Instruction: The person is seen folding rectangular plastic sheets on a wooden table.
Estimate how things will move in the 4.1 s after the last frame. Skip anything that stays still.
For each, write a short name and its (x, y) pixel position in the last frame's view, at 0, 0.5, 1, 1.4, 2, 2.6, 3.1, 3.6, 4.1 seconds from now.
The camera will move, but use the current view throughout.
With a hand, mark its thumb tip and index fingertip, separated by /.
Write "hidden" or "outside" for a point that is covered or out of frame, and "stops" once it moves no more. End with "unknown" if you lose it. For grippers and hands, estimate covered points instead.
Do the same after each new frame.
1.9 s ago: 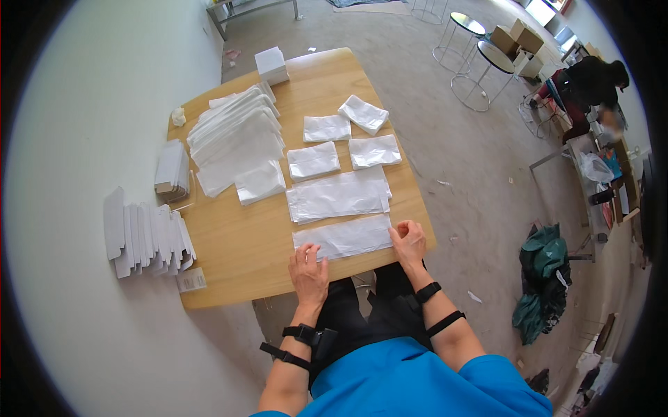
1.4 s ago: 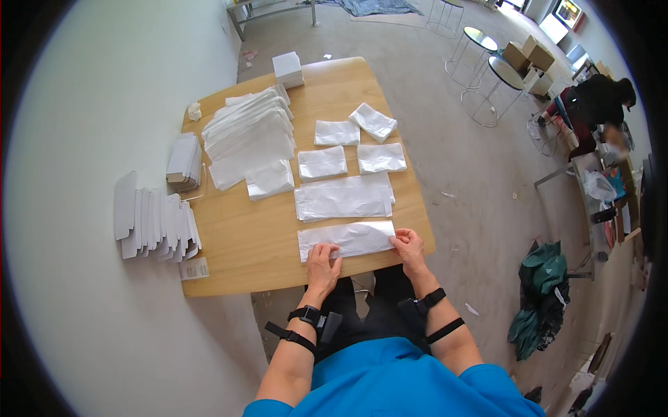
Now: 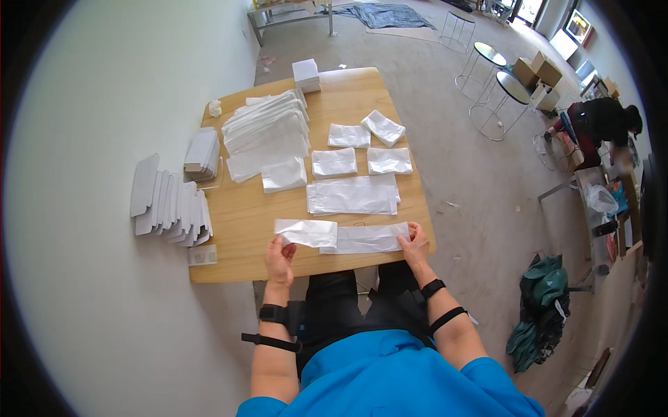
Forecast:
white rectangular plastic sheet: (307, 232) (266, 255) (265, 243) (317, 242) (341, 239) (329, 241) (329, 241) (329, 241) (339, 241)
white rectangular plastic sheet: (365, 239) (374, 244) (378, 234) (386, 235) (431, 217) (383, 242) (362, 238) (351, 239) (360, 240)
left hand: (279, 236)/(283, 235) (217, 247)/(224, 243) (229, 236)/(233, 231) (353, 243)/(351, 239) (329, 273)/(324, 252) (330, 247)/(350, 240) (327, 244)/(331, 250) (321, 246)/(320, 252) (341, 271)/(318, 243)
right hand: (399, 237)/(409, 225) (405, 236)/(413, 222) (413, 239)/(422, 227) (418, 237)/(427, 225) (447, 217)/(452, 191) (433, 230)/(431, 202) (404, 229)/(407, 219) (401, 231)/(405, 222) (374, 261)/(372, 234)

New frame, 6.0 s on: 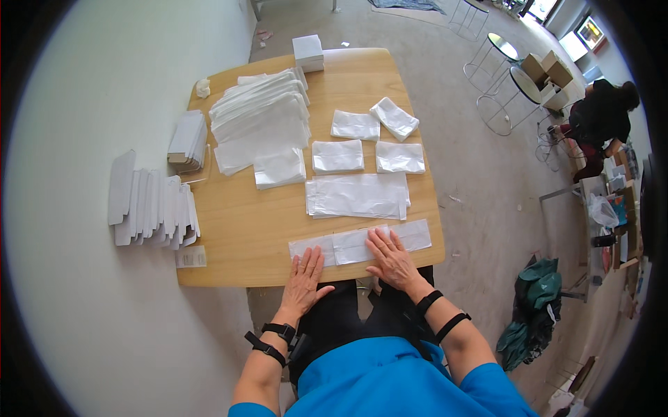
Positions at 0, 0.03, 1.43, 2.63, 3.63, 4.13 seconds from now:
white rectangular plastic sheet: (335, 248) (335, 247) (335, 247) (361, 239) (369, 238) (372, 236)
left hand: (333, 289)/(321, 253) (332, 289)/(321, 254) (303, 250)/(291, 247) (345, 261)/(356, 242) (359, 262)/(372, 242) (361, 260)/(373, 242)
right hand: (369, 268)/(370, 238) (369, 269)/(370, 239) (349, 278)/(349, 253) (371, 242)/(376, 244) (380, 245)/(382, 248) (382, 244)/(386, 244)

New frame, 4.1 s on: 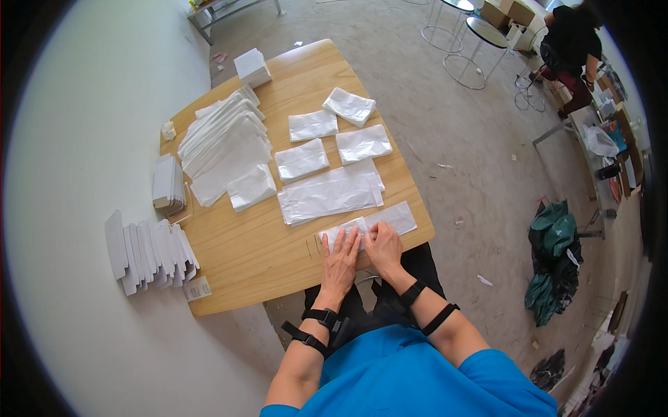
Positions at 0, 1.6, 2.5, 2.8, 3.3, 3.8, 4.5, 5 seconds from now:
white rectangular plastic sheet: (342, 235) (340, 241) (344, 238) (344, 238) (344, 238) (333, 240) (325, 249) (323, 252)
left hand: (351, 256)/(359, 235) (308, 242)/(321, 242) (368, 266)/(352, 232) unknown
right hand: (369, 235)/(374, 234) (365, 228)/(365, 219) (396, 240)/(398, 216) (400, 237)/(401, 213) (389, 239)/(392, 225) (355, 241)/(360, 237) (387, 236)/(386, 221) (386, 241)/(381, 225)

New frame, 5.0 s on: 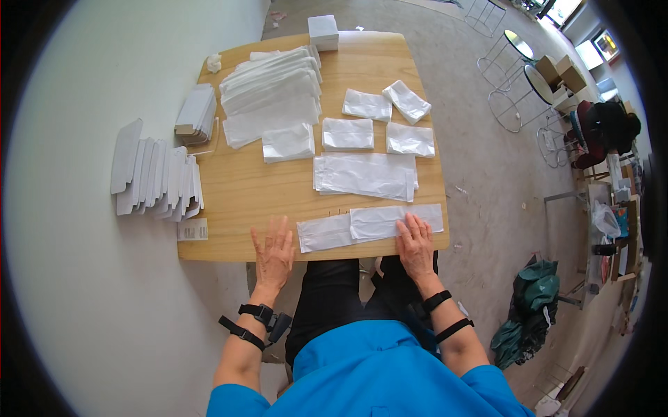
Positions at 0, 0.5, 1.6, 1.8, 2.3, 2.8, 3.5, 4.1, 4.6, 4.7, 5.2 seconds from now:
left hand: (301, 253)/(296, 231) (341, 266)/(331, 229) (352, 271)/(339, 236) (353, 271)/(339, 236) (350, 252)/(338, 236) (357, 226)/(349, 228) (350, 225)/(345, 230) (347, 227)/(343, 232) (345, 226)/(336, 229) (343, 227)/(336, 230) (295, 238)/(284, 233)
right hand: (401, 237)/(402, 221) (413, 238)/(419, 216) (364, 237)/(363, 220) (362, 240)/(362, 222) (424, 215)/(435, 212) (448, 218)/(452, 222) (445, 221)/(450, 226) (442, 226)/(449, 228) (442, 221)/(447, 221) (407, 223)/(408, 217) (352, 237)/(351, 226)

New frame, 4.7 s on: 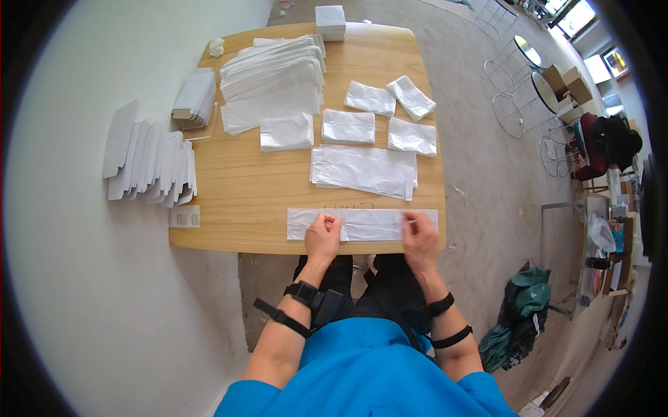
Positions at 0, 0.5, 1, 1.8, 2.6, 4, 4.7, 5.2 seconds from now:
white rectangular plastic sheet: (335, 224) (336, 224) (332, 222) (361, 222) (363, 222) (358, 223) (360, 221) (362, 217)
left hand: (340, 221)/(333, 224) (290, 230)/(280, 224) (303, 226)/(296, 225) (368, 242)/(366, 232) (365, 235)/(369, 226) (342, 210)/(345, 206) (340, 220)/(346, 217) (302, 211)/(306, 208)
right hand: (406, 222)/(407, 216) (348, 232)/(348, 220) (348, 232)/(349, 220) (368, 222)/(372, 233) (378, 220)/(393, 218) (372, 220)/(369, 212) (412, 242)/(412, 231) (385, 222)/(384, 213)

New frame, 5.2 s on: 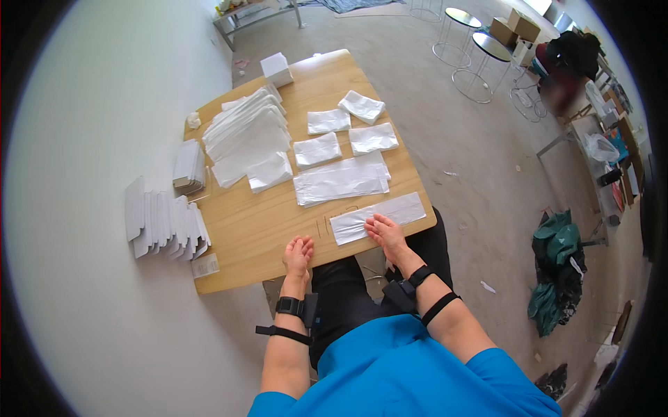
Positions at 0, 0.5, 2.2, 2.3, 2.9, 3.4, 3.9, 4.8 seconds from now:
white rectangular plastic sheet: hidden hidden (294, 224) (295, 230) (323, 293) (332, 301) (338, 276) (333, 236)
left hand: (301, 236)/(304, 233) (332, 227)/(340, 227) (249, 209)/(261, 205) (244, 215)/(255, 211) (262, 287)/(270, 283) (278, 299)/(284, 298) (290, 280)/(295, 280) (290, 245)/(291, 248)
right hand: (374, 222)/(373, 216) (381, 214)/(380, 212) (332, 221)/(322, 210) (335, 225)/(325, 215) (375, 284)/(369, 281) (379, 293)/(374, 290) (389, 261)/(388, 258) (375, 221)/(384, 214)

